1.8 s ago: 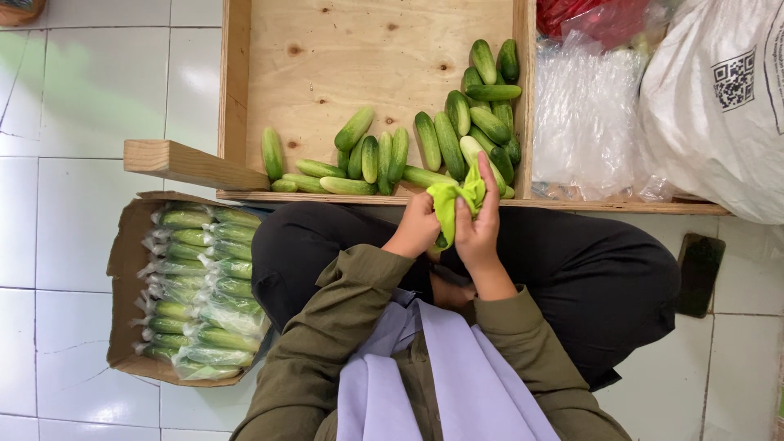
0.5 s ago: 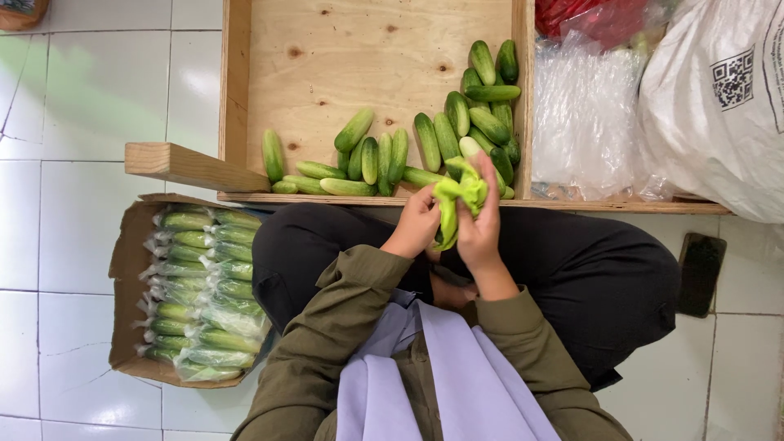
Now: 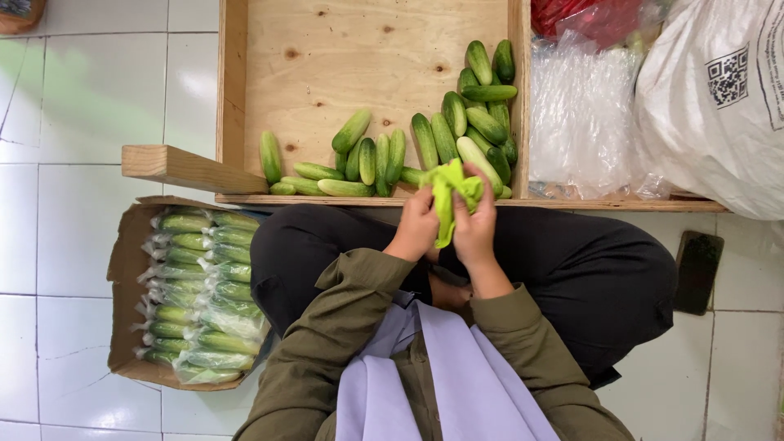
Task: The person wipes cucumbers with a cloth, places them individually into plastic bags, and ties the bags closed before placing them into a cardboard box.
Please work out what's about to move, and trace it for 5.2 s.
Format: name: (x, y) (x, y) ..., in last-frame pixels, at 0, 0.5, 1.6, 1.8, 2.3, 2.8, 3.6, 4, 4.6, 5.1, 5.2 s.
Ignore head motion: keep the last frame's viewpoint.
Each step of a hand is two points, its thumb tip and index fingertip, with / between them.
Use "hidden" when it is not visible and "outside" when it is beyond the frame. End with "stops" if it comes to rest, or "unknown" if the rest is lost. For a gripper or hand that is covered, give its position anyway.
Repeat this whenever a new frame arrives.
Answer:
green cucumber: (437, 227) (417, 171) hidden hidden hidden (476, 225) (541, 237) (500, 219) (566, 215) (532, 220) (519, 221)
clear plastic bag: hidden hidden hidden hidden hidden (589, 199) (514, 239) (447, 211) (466, 222) (465, 228) (465, 230)
left hand: (439, 197)/(446, 196) (415, 162)/(409, 164) (558, 164)/(560, 150) (552, 153)/(555, 144) (558, 156)/(549, 152) (590, 165)/(593, 164) (485, 249)/(477, 210) (439, 203)/(430, 199) (443, 227)/(434, 220) (449, 234)/(439, 227) (451, 234)/(442, 228)
right hand: (455, 190)/(470, 165) (441, 199)/(457, 165) (479, 250)/(479, 237) (487, 246)/(489, 231) (480, 239)/(482, 220) (474, 234)/(473, 213) (513, 247)/(537, 228) (500, 236)/(507, 196) (579, 238)/(606, 216) (542, 231)/(597, 214) (527, 228)/(573, 209)

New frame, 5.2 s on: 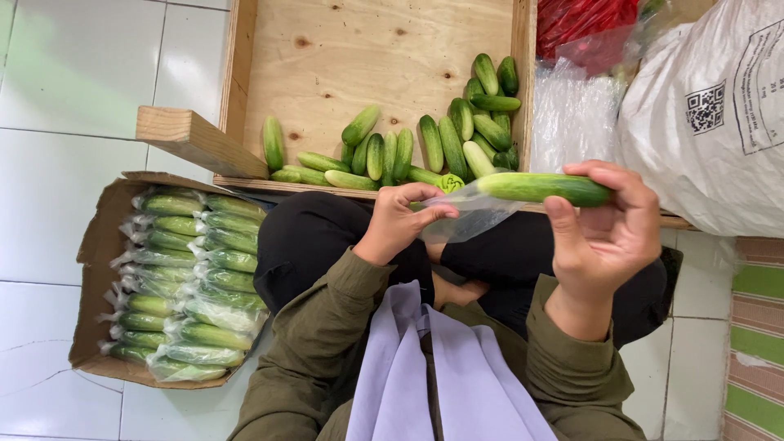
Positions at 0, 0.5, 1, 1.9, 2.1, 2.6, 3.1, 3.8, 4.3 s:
green cucumber: (545, 189) (457, 203) (433, 209) (412, 187) (410, 186) (400, 182) (391, 193) (424, 180) (423, 185)
clear plastic bag: (472, 211) (455, 238) (462, 231) (419, 139) (412, 138) (387, 122) (363, 134) (391, 123) (389, 135)
left hand: (457, 214)/(449, 208) (465, 227)/(466, 201) (452, 216)/(457, 197) (443, 182)/(442, 170) (434, 176)/(434, 166) (408, 159)/(413, 160) (381, 159)/(395, 167) (425, 173)/(422, 156) (422, 173)/(417, 161)
right hand: (554, 194)/(596, 178) (456, 202)/(473, 171) (477, 198)/(483, 198) (464, 201)/(471, 179) (460, 204)/(467, 189) (447, 212)/(451, 212) (405, 226)/(397, 224) (456, 207)/(457, 206) (444, 211)/(451, 211)

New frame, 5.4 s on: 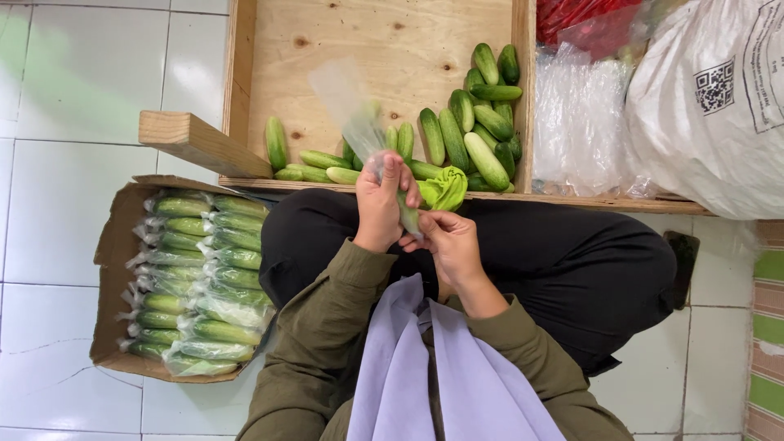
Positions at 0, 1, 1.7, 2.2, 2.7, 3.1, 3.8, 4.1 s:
green cucumber: (403, 206) (422, 250) (425, 254) (448, 253) (470, 248) (452, 207) (440, 195) (432, 210)
clear plastic bag: (371, 149) (484, 216) (483, 224) (479, 216) (474, 224) (446, 200) (436, 185) (433, 193)
left hand: (388, 156)/(401, 159) (475, 231)/(461, 243) (477, 237)/(456, 250) (476, 227)/(469, 221) (480, 223)/(478, 211) (440, 178)/(437, 171) (441, 177)/(432, 182) (441, 181)/(434, 187)
right hand: (420, 217)/(415, 220) (513, 181)/(505, 181) (496, 214)/(493, 206) (542, 197)/(537, 196) (524, 175)/(523, 170) (424, 184)/(425, 182) (429, 203)/(433, 202) (437, 198)/(438, 196)

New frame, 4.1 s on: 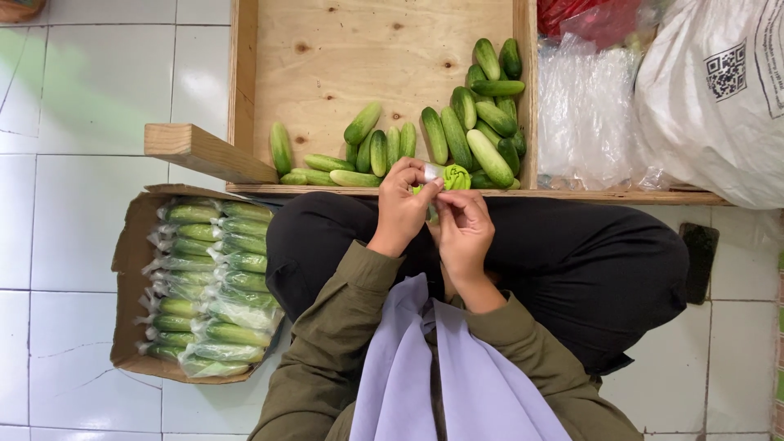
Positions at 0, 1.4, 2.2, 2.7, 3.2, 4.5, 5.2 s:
green cucumber: (432, 208) (457, 228) (426, 232) (426, 235) (430, 237) (273, 228) (185, 209)
clear plastic bag: (432, 191) (456, 216) (433, 213) (440, 213) (445, 215) (264, 220) (180, 207)
left hand: (441, 180)/(434, 186) (462, 211)/(453, 207) (442, 178)/(446, 172) (454, 184)/(455, 205) (458, 190)/(462, 207) (255, 235)/(264, 214) (212, 246)/(211, 248)
right hand: (437, 197)/(438, 194) (460, 200)/(455, 180) (459, 184)/(463, 166) (462, 188)/(465, 181) (466, 189)/(469, 185) (287, 261)/(294, 216) (193, 219)/(199, 203)

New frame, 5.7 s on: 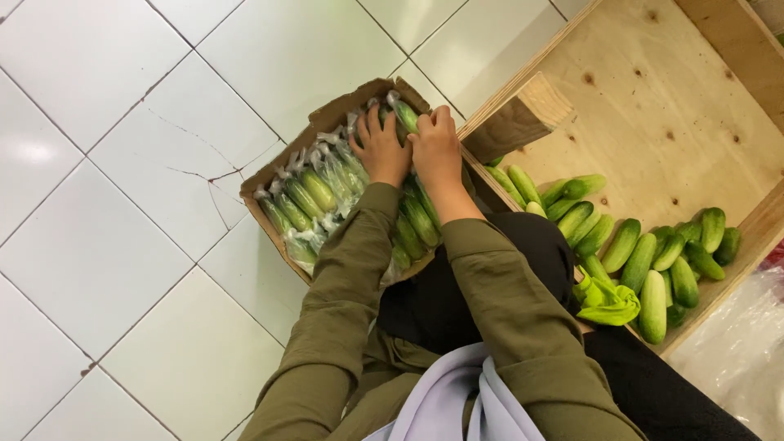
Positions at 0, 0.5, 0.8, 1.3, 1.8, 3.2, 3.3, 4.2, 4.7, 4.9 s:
lime green cloth: (605, 301) (605, 301) (605, 301) (605, 301) (605, 301) (608, 302) (618, 310) (652, 331) (663, 333) (676, 335)
green cucumber: (407, 118) (395, 130) (394, 132) (386, 130) (404, 134) stops
clear plastic bag: (404, 114) (393, 125) (392, 127) (383, 126) (401, 131) stops
green cucumber: (595, 269) (595, 269) (595, 269) (595, 269) (595, 269) (604, 284) (613, 288) (633, 273) (618, 353) (612, 345)
left hand: (409, 139)/(393, 118) (402, 144)/(389, 116) (398, 147)/(389, 120) (391, 142)/(381, 118) (535, 221)/(543, 207) (596, 269)/(600, 267) (603, 289)/(612, 270) (639, 252)/(632, 254) (648, 329)/(670, 334) (647, 326)/(663, 322)
right hand: (411, 135)/(422, 131) (410, 136)/(409, 125) (415, 143)/(406, 130) (403, 174)/(394, 139) (617, 272)/(617, 259) (623, 319)/(625, 314) (643, 326)/(647, 321) (663, 345)/(683, 336) (702, 344)/(700, 338) (713, 350)/(710, 342)

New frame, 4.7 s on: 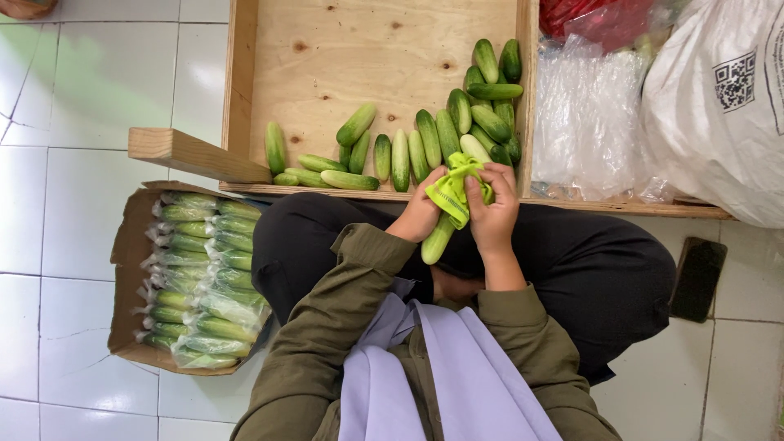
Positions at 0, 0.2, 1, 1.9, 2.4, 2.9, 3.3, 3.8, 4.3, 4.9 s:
lime green cloth: (456, 190) (454, 186) (431, 191) (452, 177) (413, 196) (440, 184) (441, 171) (421, 193) (420, 195) (436, 151)
green cucumber: (440, 234) (438, 230) (437, 166) (442, 221) (404, 156) (434, 159) (438, 197) (410, 155) (419, 159) (435, 204)
left hand: (451, 195)/(457, 186) (453, 191)/(454, 180) (425, 156)/(439, 144) (452, 184)/(450, 163) (384, 138)/(392, 133) (430, 155)/(427, 134) (432, 158)/(431, 138) (398, 135)/(391, 124) (405, 140)/(416, 130) (426, 154)/(436, 135)
right hand: (470, 178)/(474, 171) (469, 179)/(472, 171) (433, 202)/(443, 174) (464, 177)/(472, 149) (409, 214)/(419, 181) (437, 191)/(453, 162) (436, 183)/(454, 150) (427, 205)/(439, 173) (420, 200)/(437, 165) (442, 148)/(441, 154)

